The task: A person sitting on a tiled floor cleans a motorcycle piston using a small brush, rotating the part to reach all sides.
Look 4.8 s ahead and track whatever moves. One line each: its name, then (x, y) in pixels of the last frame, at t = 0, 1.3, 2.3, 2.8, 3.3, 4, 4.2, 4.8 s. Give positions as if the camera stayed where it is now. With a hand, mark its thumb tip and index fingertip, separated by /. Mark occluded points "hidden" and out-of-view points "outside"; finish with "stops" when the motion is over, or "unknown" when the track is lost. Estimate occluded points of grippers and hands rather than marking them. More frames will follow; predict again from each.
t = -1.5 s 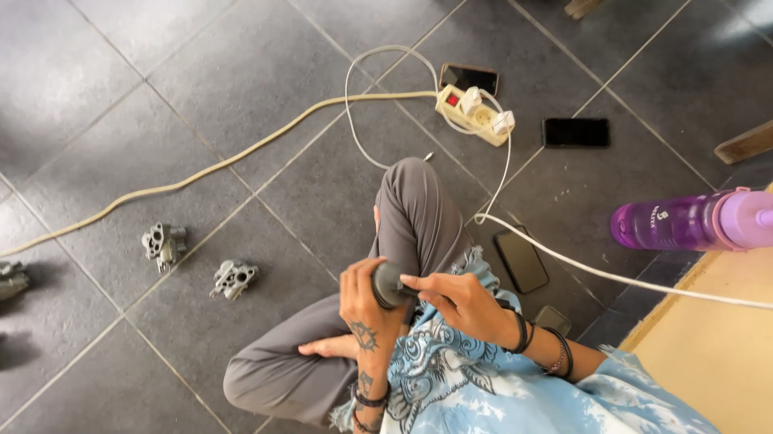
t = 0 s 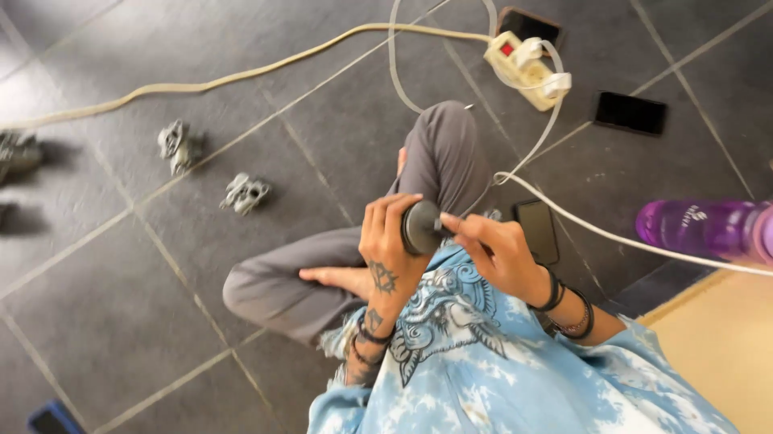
gray metal piston: (417, 228) (408, 281) (413, 292) (395, 277) (402, 279) (403, 277) (403, 280) (404, 286)
small black brush: (444, 228) (439, 240) (464, 246) (461, 262) (448, 242) (466, 258) (470, 236) (472, 238)
left hand: (432, 212)/(422, 197) (420, 271)/(398, 256) (425, 272)/(412, 254) (406, 256)/(392, 244) (408, 261)/(400, 244) (417, 255)/(399, 242) (413, 258)/(400, 244) (413, 264)/(402, 251)
right hand: (455, 232)/(441, 220) (442, 246)/(432, 237) (433, 299)/(423, 269) (424, 314)/(420, 291) (433, 276)/(422, 251) (439, 310)/(434, 285) (449, 282)/(441, 255) (450, 284)/(442, 255)

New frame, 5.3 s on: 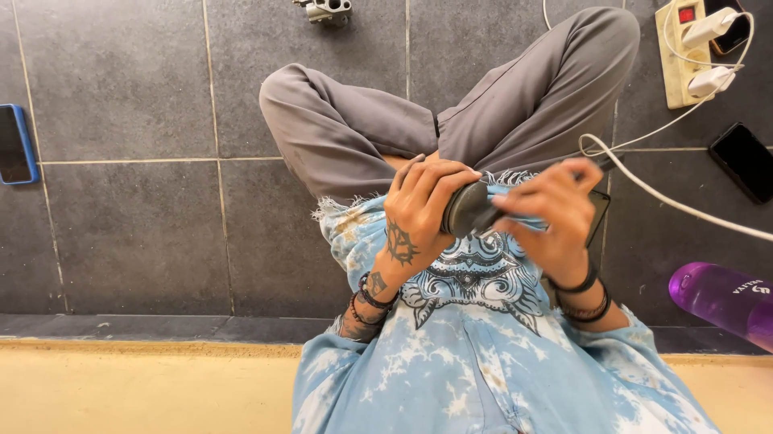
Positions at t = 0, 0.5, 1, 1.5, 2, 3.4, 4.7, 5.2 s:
gray metal piston: (461, 209) (456, 207) (429, 205) (455, 47) (429, 79) (403, 32) outside outside
small black brush: (537, 199) (526, 204) (516, 168) (507, 161) (535, 138) outside outside outside
left hand: (483, 189)/(483, 170) (483, 194)/(476, 169) (419, 207)/(467, 157) (421, 100)/(393, 6) (446, 119)/(447, 45) outside outside (369, 53)/(361, 36)
right hand: (488, 227)/(493, 204) (466, 243)/(472, 220) (528, 168)/(508, 156) (507, 170)/(539, 134) (540, 143)/(544, 122) outside (426, 33)/outside (552, 18)/outside

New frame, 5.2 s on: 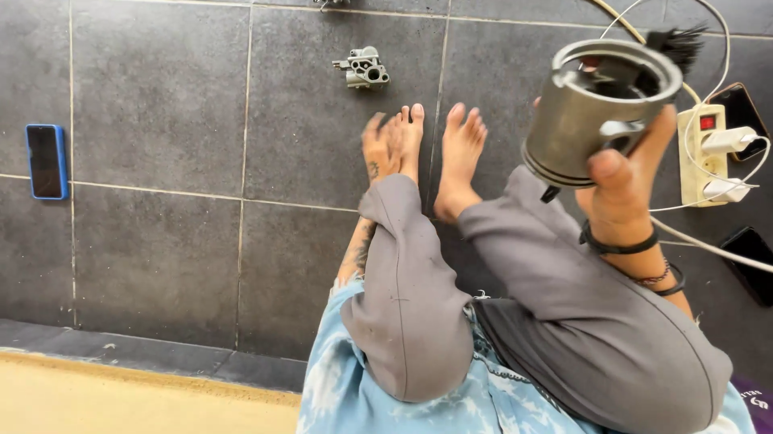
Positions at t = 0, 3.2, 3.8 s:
gray metal piston: (597, 112) (455, 111) (450, 134)
small black brush: (634, 90) (531, 9) (542, 69)
left hand: (399, 113)/(394, 94) (411, 95)/(453, 87) (417, 118)/(457, 113)
right hand: (596, 163)/(634, 78) (534, 16)/(500, 13) (495, 130)/(513, 72)

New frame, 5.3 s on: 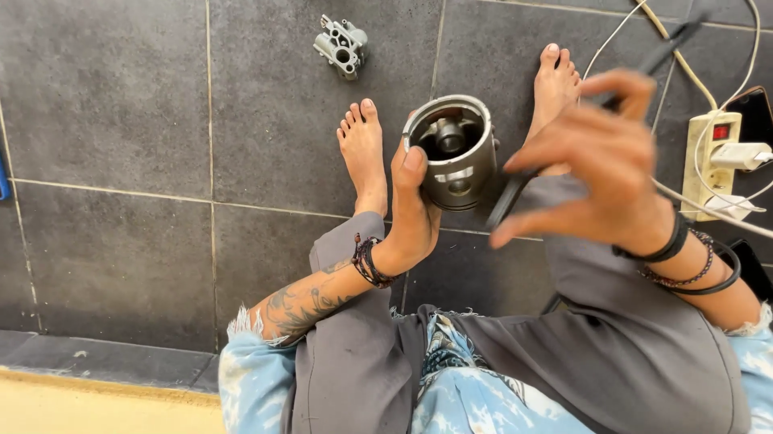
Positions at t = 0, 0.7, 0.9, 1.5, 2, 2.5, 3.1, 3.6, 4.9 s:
gray metal piston: (452, 152) (453, 145) (449, 155) (448, 160) (460, 165) (456, 159) (462, 160) (460, 167) (477, 151)
small black brush: (586, 121) (591, 126) (604, 122) (610, 112) (602, 135) (617, 117) (627, 113) (626, 118) (598, 151)
left hand: (415, 152)/(432, 108) (453, 172)/(446, 120) (467, 191)/(438, 117) (478, 201)/(459, 116) (491, 209)/(471, 115) (490, 205)/(461, 120) (484, 194)/(462, 120) (489, 208)/(473, 126) (509, 161)/(485, 104)
right hand: (480, 228)/(521, 166) (494, 207)/(546, 158) (494, 223)/(539, 171) (490, 222)/(532, 165) (483, 243)/(538, 180) (490, 224)/(550, 158) (497, 212)/(556, 157) (494, 226)/(554, 171) (572, 153)/(594, 124)

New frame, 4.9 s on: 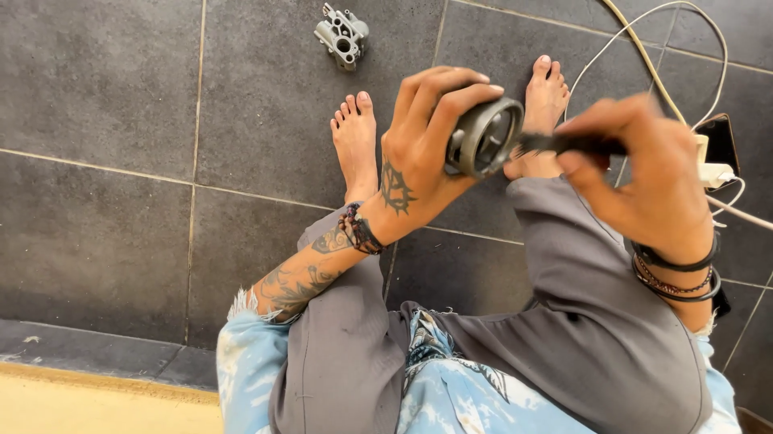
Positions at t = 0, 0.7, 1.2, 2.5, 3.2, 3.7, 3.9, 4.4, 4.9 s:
gray metal piston: (479, 137) (478, 134) (475, 131) (472, 123) (470, 134) (473, 142) (475, 148) (453, 147) (450, 148)
small black brush: (592, 145) (591, 174) (591, 152) (606, 103) (634, 96) (594, 137) (634, 112) (563, 149) (603, 128)
left hand: (508, 151)/(493, 88) (490, 127)/(505, 97) (472, 144)/(495, 93) (476, 149)/(465, 86) (478, 180)/(455, 101) (490, 188)/(476, 101) (497, 191)/(479, 103) (451, 167)/(463, 105) (458, 189)/(456, 100)
right hand: (567, 147)/(591, 118) (516, 162)/(525, 156) (542, 158)/(539, 134) (511, 168)/(573, 124) (509, 159)/(585, 124) (490, 228)/(544, 161) (512, 203)/(575, 138) (477, 229)/(518, 175) (502, 206)/(558, 151)

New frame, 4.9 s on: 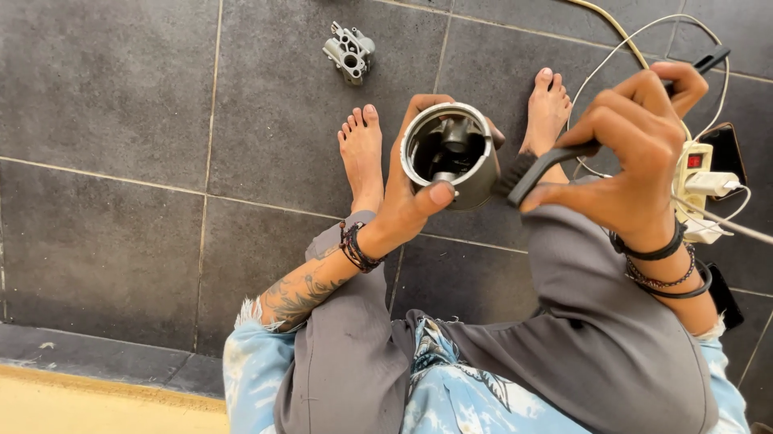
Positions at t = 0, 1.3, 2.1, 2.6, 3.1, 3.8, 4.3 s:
gray metal piston: (451, 153) (454, 127) (471, 132) (465, 141) (462, 137) (466, 139) (474, 137)
small black brush: (604, 135) (597, 138) (582, 151) (638, 127) (615, 130) (646, 123) (618, 146)
left hand: (457, 193)/(457, 107) (442, 173)/(440, 109) (443, 160)/(452, 90) (477, 193)/(453, 93) (477, 186)/(447, 90) (478, 191)/(452, 93) (445, 154)/(457, 89)
right hand: (503, 211)/(559, 157) (491, 201)/(547, 149) (472, 222)/(530, 170) (492, 208)/(565, 154) (480, 209)/(541, 153) (496, 202)/(567, 147) (480, 217)/(547, 157)

